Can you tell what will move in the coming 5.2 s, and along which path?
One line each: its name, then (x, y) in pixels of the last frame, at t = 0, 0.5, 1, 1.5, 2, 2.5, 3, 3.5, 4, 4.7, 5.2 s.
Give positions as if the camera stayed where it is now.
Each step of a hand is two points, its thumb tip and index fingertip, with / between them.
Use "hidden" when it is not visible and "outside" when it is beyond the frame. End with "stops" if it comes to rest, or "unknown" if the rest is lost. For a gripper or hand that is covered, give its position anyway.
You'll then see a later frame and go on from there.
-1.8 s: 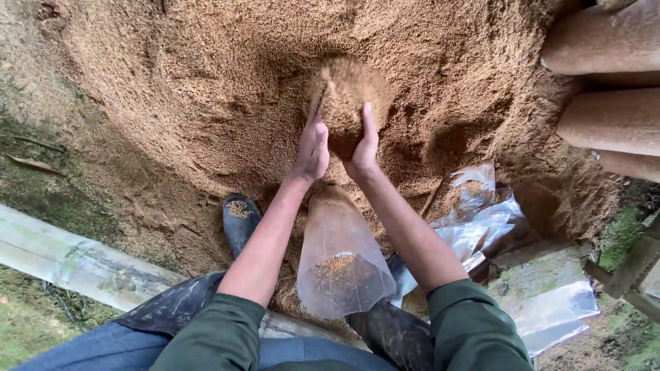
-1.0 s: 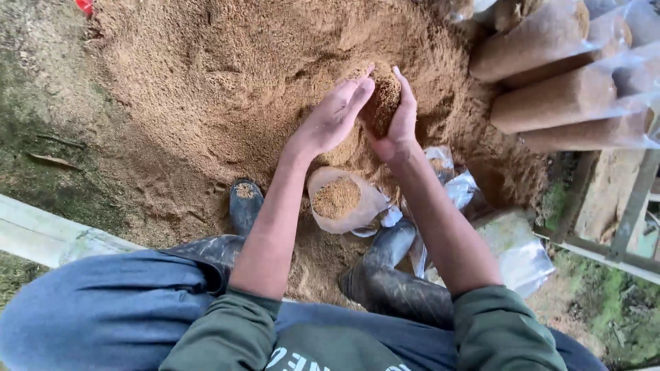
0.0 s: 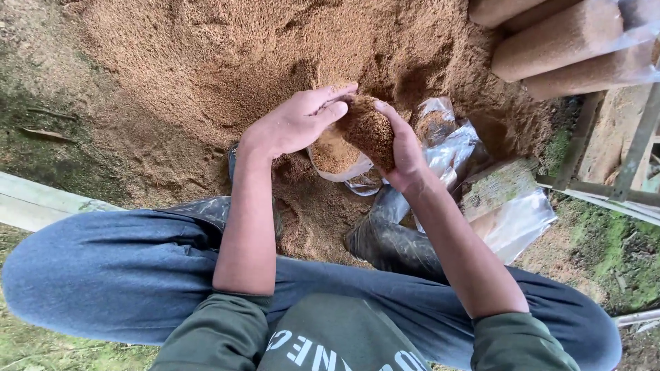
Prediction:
handful of sawdust: (367, 128) (372, 122) (371, 121) (348, 142) hidden hidden hidden hidden hidden hidden hidden
handful of sawdust: hidden hidden hidden hidden hidden hidden (318, 87) (346, 52) (382, 64) (367, 125) (370, 143)
left hand: (341, 107)/(355, 84) (353, 107)/(356, 92) (345, 116)/(348, 108) (334, 128)/(338, 125) (302, 87)/(305, 91) (285, 120)/(272, 103) (315, 101)/(305, 78) (321, 19)/(339, 11) (343, 143)/(332, 125) (330, 107)/(336, 109) (348, 103)/(345, 112)
right hand: (378, 98)/(362, 107) (355, 108)/(356, 100) (350, 117)/(352, 100) (344, 150)/(336, 131) (360, 97)/(356, 91) (344, 66)/(351, 51) (339, 76)/(336, 70) (375, 41)/(348, 45) (403, 27)/(382, 39) (381, 86)/(361, 99) (379, 112)/(367, 125)

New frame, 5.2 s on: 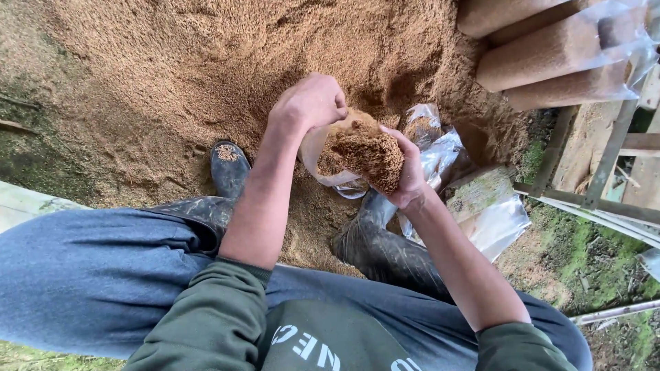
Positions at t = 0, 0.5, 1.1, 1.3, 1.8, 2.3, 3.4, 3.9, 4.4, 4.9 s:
clear plastic bag of sawdust: (328, 155) (325, 155) (329, 157) (329, 159) (330, 159) (327, 153) (342, 119) (363, 79) (352, 84) (360, 86)
small crumpled plastic scrap: (353, 190) (353, 190) (353, 190) (353, 190) (353, 190) (353, 190) (353, 190) (353, 190) (353, 190) (357, 163)
handful of sawdust: (370, 154) (363, 153) (352, 141) (351, 134) (349, 130) hidden hidden hidden hidden hidden
left hand: (346, 110)/(343, 119) (333, 126)/(316, 124) (331, 117)/(326, 121) (340, 120)/(327, 123) (329, 118)/(325, 125) (326, 119)/(325, 121) (310, 82)/(313, 85) (315, 60)/(326, 52) (305, 55)/(314, 56) (315, 55)/(330, 53)
right hand: (382, 122)/(367, 134) (369, 132)/(357, 138) (341, 142)/(339, 135) (331, 139)/(329, 128) (331, 136)/(331, 117) (337, 140)/(332, 138) (348, 146)/(376, 129) (315, 159)/(349, 141) (315, 158)/(331, 129) (378, 160)/(380, 160)

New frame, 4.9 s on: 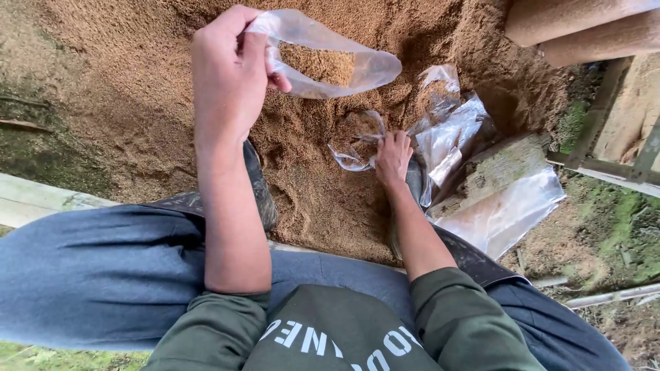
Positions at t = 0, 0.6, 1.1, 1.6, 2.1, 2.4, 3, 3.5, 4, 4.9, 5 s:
clear plastic bag of sawdust: (322, 60) (305, 69) (301, 66) (315, 73) (309, 55) (304, 57) (281, 60) (303, 82) (314, 110) (322, 124) (320, 121)
small crumpled plastic scrap: (359, 142) (356, 154) (370, 159) (358, 170) stops
left hand: (266, 27)/(285, 21) (250, 40)/(266, 34) (251, 33)/(264, 29) (270, 46)/(283, 43) (262, 37)/(273, 32) (253, 35)/(264, 36) (223, 47)/(236, 43) (254, 65)/(270, 69) (270, 106)/(277, 98) (302, 90)/(303, 98) (305, 89)/(304, 91)
right hand: (382, 138)/(385, 137) (351, 162)/(351, 138) (352, 154)/(376, 130) (337, 129)/(352, 112) (318, 120)/(352, 108) (302, 124)/(301, 106) (300, 142)/(297, 118) (322, 93)/(313, 78) (333, 95)/(331, 87) (348, 51)/(352, 40) (338, 46)/(348, 33)

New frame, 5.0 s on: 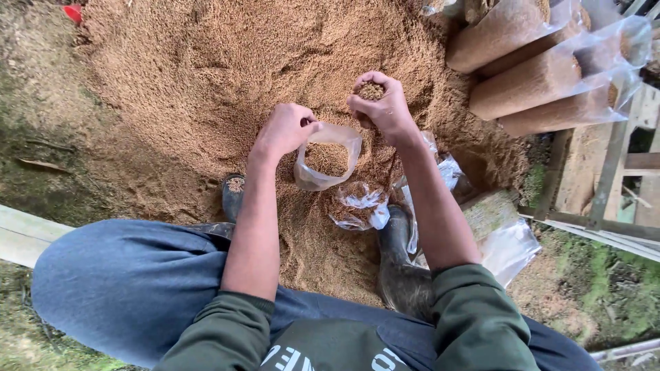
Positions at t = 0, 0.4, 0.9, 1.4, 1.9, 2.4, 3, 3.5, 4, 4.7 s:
clear plastic bag of sawdust: (327, 156) (320, 163) (318, 160) (320, 159) (315, 162) (319, 161) (323, 162) (325, 163) (329, 161) (327, 167)
handful of sawdust: (370, 91) (330, 129) (319, 154) hidden hidden hidden hidden hidden hidden hidden
right hand: (346, 96)/(354, 87) (313, 137)/(312, 126) (320, 156)/(312, 153) (320, 167)/(317, 156) (321, 150)/(320, 147) (322, 157)/(321, 156) (324, 154)/(319, 153) (321, 155)/(319, 155) (321, 153)/(322, 153) (306, 137)/(307, 144)

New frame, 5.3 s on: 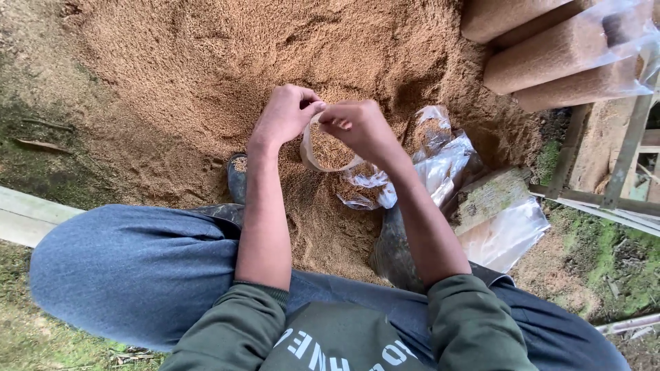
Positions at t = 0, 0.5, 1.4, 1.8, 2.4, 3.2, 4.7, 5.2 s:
clear plastic bag of sawdust: (331, 144) (318, 137) (326, 134) (323, 135) (324, 135) (328, 143) (332, 145) (329, 140)
handful of sawdust: hidden (367, 124) (357, 127) (380, 107) (322, 136) hidden hidden hidden
left hand: (319, 109)/(321, 111) (298, 99)/(299, 105) (304, 107)/(306, 109) (307, 107)/(309, 114) (316, 104)/(318, 112) (318, 108)/(320, 116) (322, 106)/(323, 118) (311, 104)/(313, 112)
right hand: (323, 124)/(317, 121) (358, 128)/(378, 113) (347, 129)/(356, 114) (365, 111)/(368, 98) (319, 149)/(317, 137) (331, 131)/(327, 134) (321, 100)/(321, 127) (398, 95)/(397, 90)

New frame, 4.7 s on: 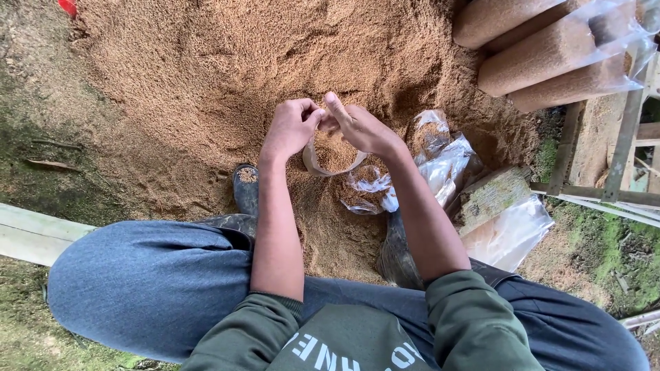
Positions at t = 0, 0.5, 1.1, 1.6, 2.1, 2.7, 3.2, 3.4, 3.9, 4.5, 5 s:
clear plastic bag of sawdust: (333, 150) (330, 146) (309, 143) (310, 140) (314, 143) (326, 148) (321, 151) (320, 150) (319, 148) (334, 152) (358, 159)
handful of sawdust: hidden hidden hidden hidden (336, 119) (379, 99) (327, 140) (321, 149) hidden hidden hidden
left hand: (321, 113)/(323, 125) (311, 112)/(313, 119) (276, 111)/(275, 117) (275, 114)/(275, 117) (289, 118)/(290, 125) (311, 118)/(310, 125) (313, 119)/(310, 123) (312, 121)/(311, 126) (320, 126)/(311, 117) (313, 144)/(314, 160) (337, 143)/(336, 157)
right hand: (321, 107)/(321, 133) (395, 98)/(394, 94) (335, 152)/(355, 124) (322, 126)/(332, 105) (329, 135)/(331, 115) (348, 107)/(360, 94) (318, 155)/(312, 133) (324, 161)/(311, 148) (336, 155)/(323, 154) (337, 149)/(326, 152) (358, 150)/(351, 153)

